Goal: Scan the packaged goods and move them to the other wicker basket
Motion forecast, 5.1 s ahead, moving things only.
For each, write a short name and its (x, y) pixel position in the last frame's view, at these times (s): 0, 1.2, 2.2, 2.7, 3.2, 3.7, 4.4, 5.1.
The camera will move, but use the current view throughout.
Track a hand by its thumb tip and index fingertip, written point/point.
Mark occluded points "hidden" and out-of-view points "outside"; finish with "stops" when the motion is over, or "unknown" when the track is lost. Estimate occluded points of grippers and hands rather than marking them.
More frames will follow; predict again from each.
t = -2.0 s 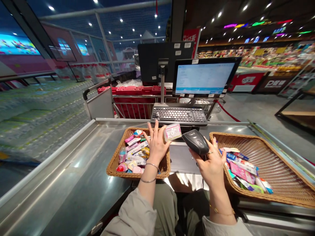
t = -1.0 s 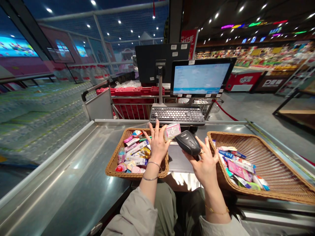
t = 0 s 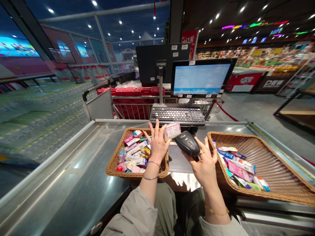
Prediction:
black handheld barcode scanner: (188, 144) (199, 143) (233, 149) (250, 155) (264, 159) (277, 165) (248, 154) (205, 144)
small clear box with pink label: (172, 130) (179, 130) (209, 137) (223, 142) (237, 146) hidden hidden hidden
left hand: (168, 138)/(166, 125) (176, 139)/(172, 125) (203, 145)/(202, 128) (214, 149)/(215, 132) (229, 153)/(232, 135) (241, 152)/(242, 133) (211, 147)/(206, 131) (182, 145)/(176, 131)
right hand: (187, 152)/(188, 146) (198, 152)/(201, 143) (224, 153)/(235, 150) (240, 156)/(250, 157) (252, 158)/(257, 164) (261, 162)/(264, 169) (237, 156)/(246, 158) (202, 151)/(207, 145)

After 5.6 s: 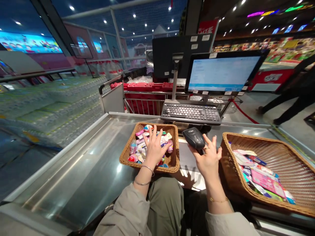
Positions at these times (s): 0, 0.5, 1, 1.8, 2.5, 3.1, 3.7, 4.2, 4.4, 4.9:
black handheld barcode scanner: (194, 138) (178, 142) (174, 145) (176, 144) (177, 144) (177, 145) (178, 145) (179, 145) stops
left hand: (169, 143)/(162, 130) (154, 151)/(152, 139) (154, 159)/(155, 153) (158, 139)/(153, 139) (148, 139)/(147, 141) (150, 150)/(151, 142) (149, 148)/(154, 145) (150, 145)/(152, 148) (150, 145)/(152, 146) (151, 141)/(154, 140)
right hand: (193, 146)/(194, 145) (178, 148)/(180, 149) (174, 150)/(176, 151) (175, 150)/(178, 151) (176, 150)/(178, 151) (176, 150)/(178, 151) (176, 151)/(179, 152) (177, 151)/(180, 152) (178, 151)/(181, 152) (179, 151)/(182, 151)

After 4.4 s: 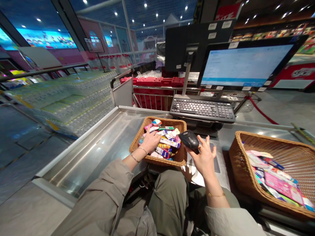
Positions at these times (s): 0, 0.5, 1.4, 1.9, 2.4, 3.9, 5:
black handheld barcode scanner: (190, 140) (191, 140) (203, 138) (205, 140) (203, 140) (202, 140) (210, 140)
long white and purple carton: (168, 142) (168, 134) (188, 125) (194, 125) (195, 125) (194, 125) (198, 126)
left hand: (158, 138)/(160, 140) (160, 134)/(163, 133) (176, 130)/(178, 127) (182, 129)/(183, 127) (184, 129)/(185, 126) (183, 129)/(185, 126) (187, 129)/(188, 126)
right hand: (187, 145)/(190, 147) (188, 145)/(191, 146) (202, 147)/(205, 145) (202, 147)/(206, 146) (203, 148)/(205, 145) (202, 148)/(204, 145) (208, 149)/(211, 148)

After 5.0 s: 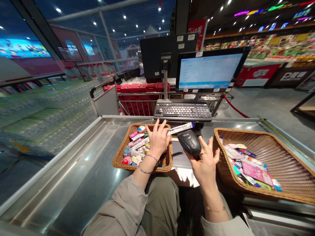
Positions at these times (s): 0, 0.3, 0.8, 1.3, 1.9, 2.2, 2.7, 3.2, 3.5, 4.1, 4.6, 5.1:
black handheld barcode scanner: (190, 142) (200, 142) (218, 144) (240, 149) (264, 158) (267, 160) (243, 152) (200, 143) (184, 142) (169, 144) stops
long white and purple carton: (180, 128) (185, 129) (197, 130) (211, 134) (234, 139) (234, 154) stops
long white and purple carton with barcode: (140, 144) (140, 144) (140, 144) (140, 144) (140, 144) (140, 144) (140, 144) (140, 144) (140, 144) (140, 144) (140, 144) (147, 140)
left hand: (169, 134)/(170, 131) (174, 134)/(175, 131) (187, 135)/(188, 132) (203, 138)/(205, 135) (227, 141)/(230, 137) (240, 143)/(243, 130) (208, 144)/(207, 131) (173, 145)/(171, 133) (155, 144)/(153, 133) (143, 146)/(143, 138) (142, 143)/(142, 141) (141, 142)/(142, 141)
right hand: (188, 151)/(191, 150) (197, 151)/(200, 148) (213, 151)/(221, 145) (228, 152)/(253, 149) (245, 155)/(270, 161) (248, 157)/(274, 164) (229, 153)/(252, 152) (198, 151)/(200, 149) (184, 150)/(186, 148) (171, 149)/(173, 150) stops

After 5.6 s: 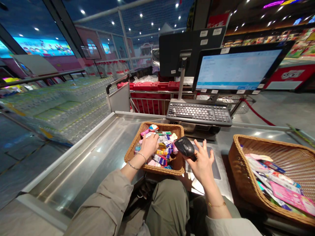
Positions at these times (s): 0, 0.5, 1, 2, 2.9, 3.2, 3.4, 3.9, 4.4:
black handheld barcode scanner: (185, 147) (186, 147) (188, 146) (191, 148) stops
long white and purple carton with barcode: (162, 138) (166, 137) (168, 135) (177, 135) (179, 133) stops
left hand: (156, 142)/(157, 139) (160, 141)/(161, 137) (163, 138)/(164, 131) (173, 136)/(173, 128) (175, 135)/(176, 126) stops
right hand: (185, 153)/(187, 154) (186, 153)/(188, 152) (189, 154)/(190, 153) (191, 155)/(193, 154) stops

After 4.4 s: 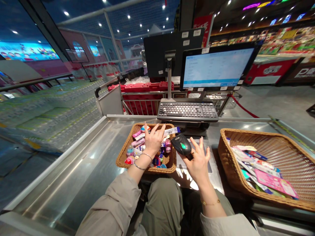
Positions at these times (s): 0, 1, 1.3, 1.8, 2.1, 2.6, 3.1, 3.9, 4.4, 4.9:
black handheld barcode scanner: (182, 145) (199, 143) (208, 142) (234, 144) (253, 149) (289, 161) (313, 174) (253, 148) (198, 138) (186, 140)
long white and purple carton with barcode: (169, 132) (182, 129) (191, 127) (207, 126) (218, 128) (240, 141) (248, 161) stops
left hand: (165, 134)/(166, 125) (178, 131)/(179, 121) (186, 130)/(188, 118) (203, 129)/(207, 117) (214, 130)/(219, 119) (236, 135)/(240, 134) (253, 144)/(260, 145) (186, 140)/(188, 131) (158, 145)/(159, 134) (157, 155)/(161, 147)
right hand: (182, 152)/(183, 151) (198, 150)/(200, 147) (205, 150)/(208, 147) (227, 150)/(238, 142) (244, 152)/(258, 149) (272, 160)/(285, 164) (290, 168)/(299, 175) (242, 150)/(252, 150) (197, 145)/(198, 143) (185, 147)/(187, 145)

